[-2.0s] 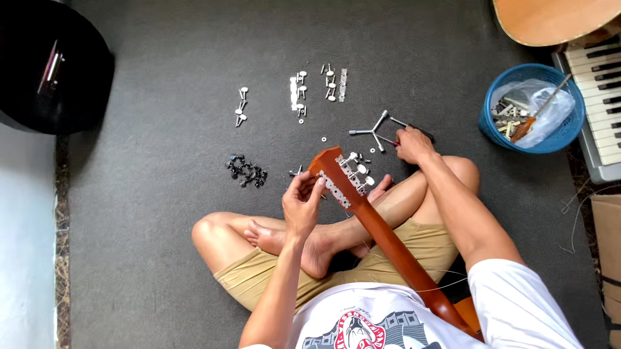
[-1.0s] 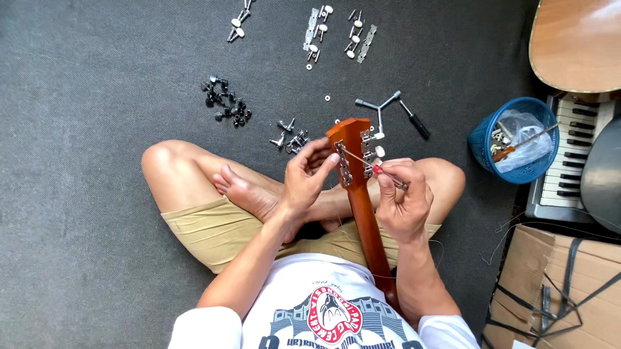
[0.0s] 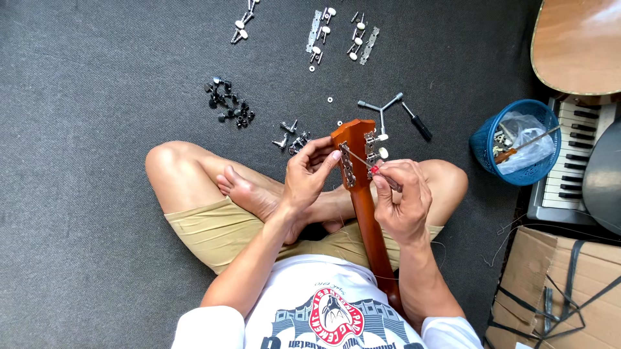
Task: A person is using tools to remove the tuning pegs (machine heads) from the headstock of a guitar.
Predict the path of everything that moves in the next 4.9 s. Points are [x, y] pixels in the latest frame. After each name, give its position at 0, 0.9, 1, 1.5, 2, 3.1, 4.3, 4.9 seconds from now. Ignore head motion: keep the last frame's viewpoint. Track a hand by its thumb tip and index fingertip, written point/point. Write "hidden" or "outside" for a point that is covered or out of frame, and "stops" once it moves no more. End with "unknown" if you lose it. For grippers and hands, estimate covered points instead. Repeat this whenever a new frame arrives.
red-handled screwdriver: [373, 169] [365, 169] [362, 167] [351, 164] [350, 161] [345, 163] [360, 171] [362, 174]
reddish-brown guitar: [374, 242] [374, 247] [374, 247] [372, 248] [371, 251] [370, 250] [370, 251] [373, 257]
left hand: [338, 153]/[335, 135] [338, 149]/[340, 140] [338, 149]/[340, 139] [340, 148]/[340, 133] [335, 148]/[338, 140] [334, 145]/[338, 141] [337, 148]/[339, 142] [338, 155]/[335, 151]
right hand: [376, 178]/[379, 170] [365, 174]/[367, 169] [364, 169]/[365, 168] [363, 174]/[359, 170] [366, 169]/[357, 165] [352, 177]/[350, 170] [363, 174]/[359, 153] [363, 179]/[359, 160]

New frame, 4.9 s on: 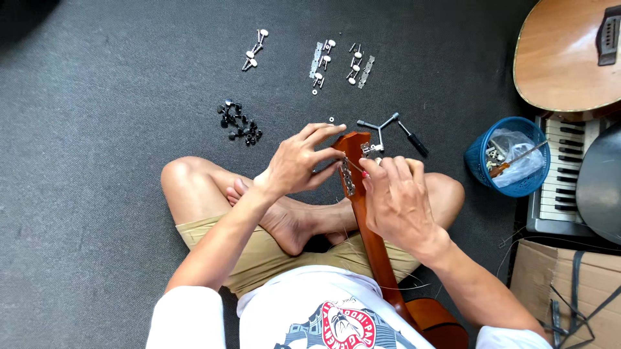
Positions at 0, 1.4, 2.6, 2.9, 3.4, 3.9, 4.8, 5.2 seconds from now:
red-handled screwdriver: [364, 174] [360, 175] [358, 174] [359, 174] [357, 173] [357, 170] [421, 155] [464, 157]
left hand: [342, 161]/[339, 158] [350, 161]/[342, 152] [354, 161]/[341, 152] [352, 160]/[342, 152] [347, 162]/[340, 152] [347, 159]/[340, 156] [316, 140]/[314, 136] [274, 142]/[274, 137]
right hand: [365, 179]/[361, 161] [359, 181]/[361, 159] [365, 179]/[359, 164] [367, 181]/[359, 164] [363, 184]/[356, 164] [366, 185]/[357, 169] [434, 158]/[423, 150] [474, 161]/[468, 154]

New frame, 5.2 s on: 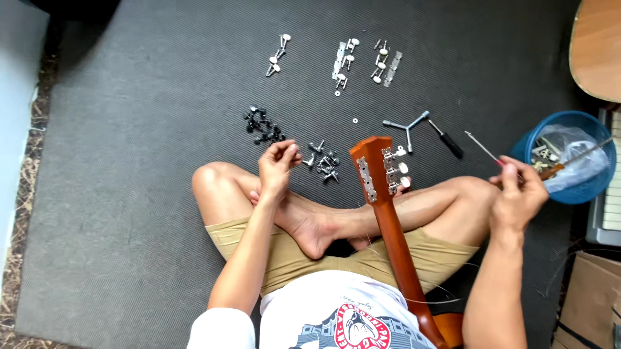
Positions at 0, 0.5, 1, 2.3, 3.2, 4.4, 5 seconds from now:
red-handled screwdriver: [499, 161] [498, 171] [501, 171] [393, 193] [374, 188] stops
reddish-brown guitar: [400, 257] [400, 257] [400, 257] [405, 271] stops
left hand: [293, 147]/[293, 142] [296, 118]/[296, 115] [263, 66]/[264, 63] [362, 177]/[362, 166] [365, 175]/[362, 169] [362, 177]/[362, 169] [369, 179]/[365, 173]
right hand: [510, 165]/[503, 157] [509, 175]/[501, 171] [512, 174]/[501, 172] [396, 201]/[390, 192] [385, 200]/[383, 198] [373, 197]/[374, 189] [378, 200]/[375, 191]

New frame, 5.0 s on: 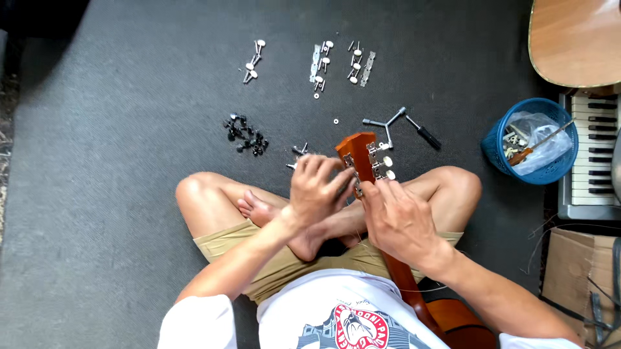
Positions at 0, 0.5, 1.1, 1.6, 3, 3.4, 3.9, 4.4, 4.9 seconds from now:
reddish-brown guitar: [397, 264] [402, 266] [406, 272] [410, 276] stops
left hand: [356, 177]/[352, 171] [360, 174]/[353, 170] [351, 176]/[347, 170] [349, 176]/[352, 172] [345, 183]/[349, 179] stops
right hand: [368, 197]/[364, 188] [376, 196]/[370, 188] [380, 198]/[372, 185] [378, 205]/[363, 191] [369, 207]/[365, 193] [372, 203]/[364, 194] [365, 208]/[365, 190] [377, 209]/[370, 201] [372, 207]/[367, 195]

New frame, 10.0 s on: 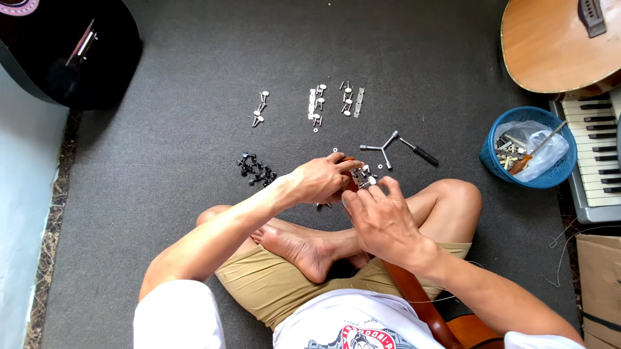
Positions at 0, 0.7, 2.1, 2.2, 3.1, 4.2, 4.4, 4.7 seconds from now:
red-handled screwdriver: hidden [429, 156] [452, 160] [452, 161] [370, 213] [354, 211] stops
reddish-brown guitar: [409, 287] [398, 265] [398, 265] [398, 265] [405, 286] [414, 293] [416, 298] [413, 298]
left hand: [340, 197]/[344, 184] [325, 162]/[323, 157] [247, 110]/[247, 110] [251, 113]/[252, 111] [349, 208]/[350, 194] [342, 209]/[348, 203] [343, 211]/[347, 204] [344, 207]/[343, 205]
right hand: [351, 207]/[346, 197] [443, 164]/[430, 146] [455, 164]/[453, 156] [455, 162]/[453, 156] [372, 217]/[367, 211] [355, 215]/[358, 212] [354, 212]/[358, 212] [351, 221]/[355, 222]

